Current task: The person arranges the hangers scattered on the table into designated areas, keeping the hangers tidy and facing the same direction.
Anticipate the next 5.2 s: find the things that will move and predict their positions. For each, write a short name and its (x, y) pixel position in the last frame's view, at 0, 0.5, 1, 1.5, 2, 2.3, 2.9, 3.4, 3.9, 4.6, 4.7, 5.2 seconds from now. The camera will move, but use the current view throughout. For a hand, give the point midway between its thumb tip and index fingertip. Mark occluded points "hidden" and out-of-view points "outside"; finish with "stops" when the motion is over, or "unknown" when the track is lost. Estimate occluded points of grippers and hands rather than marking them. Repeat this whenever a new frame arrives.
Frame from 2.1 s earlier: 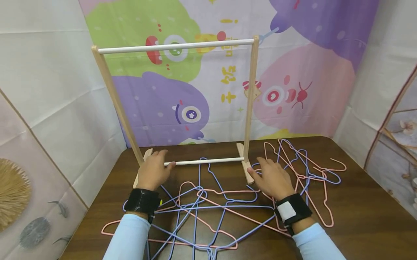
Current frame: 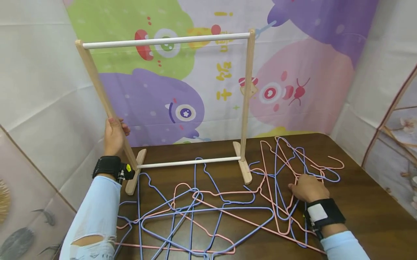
blue wire hanger: (287, 173) (288, 174) (290, 170) (284, 169) (285, 168) (292, 163) (285, 171) (271, 181) (256, 176) (244, 134) (242, 128) (242, 109)
right hand: (289, 183) (297, 185) (298, 175) (285, 168) (283, 164) (287, 158) (281, 161) (269, 170) (255, 162) (243, 126) (242, 121) (241, 101)

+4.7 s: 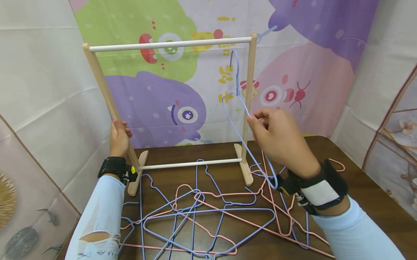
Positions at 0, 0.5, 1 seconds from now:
blue wire hanger: (246, 127) (246, 110) (249, 98)
right hand: (244, 122) (243, 103) (246, 89)

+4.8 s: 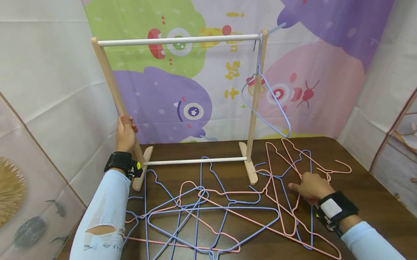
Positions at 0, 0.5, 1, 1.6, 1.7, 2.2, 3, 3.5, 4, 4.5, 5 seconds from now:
pink wire hanger: (285, 182) (287, 180) (297, 171) (302, 176) (301, 175) (299, 175) (289, 195) (272, 201) (261, 199) (242, 190) (224, 158)
right hand: (291, 188) (294, 191) (299, 171) (294, 169) (295, 166) (292, 164) (282, 189) (266, 188) (253, 182) (237, 175) (218, 147)

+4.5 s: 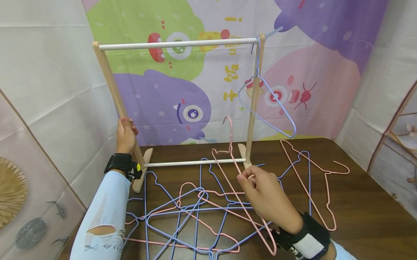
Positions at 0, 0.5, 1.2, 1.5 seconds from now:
pink wire hanger: (240, 189) (222, 158) (205, 112) (197, 99)
right hand: (235, 176) (217, 147) (201, 101) (192, 91)

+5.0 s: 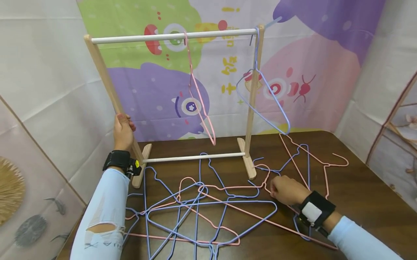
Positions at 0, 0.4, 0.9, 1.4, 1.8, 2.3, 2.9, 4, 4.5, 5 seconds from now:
pink wire hanger: (262, 204) (262, 203) (263, 199) (252, 203) (252, 201) (270, 198) (286, 192) (236, 171) (217, 140) (204, 112)
right hand: (267, 191) (266, 192) (266, 188) (249, 192) (250, 193) (268, 187) (280, 180) (228, 154) (208, 117) (195, 84)

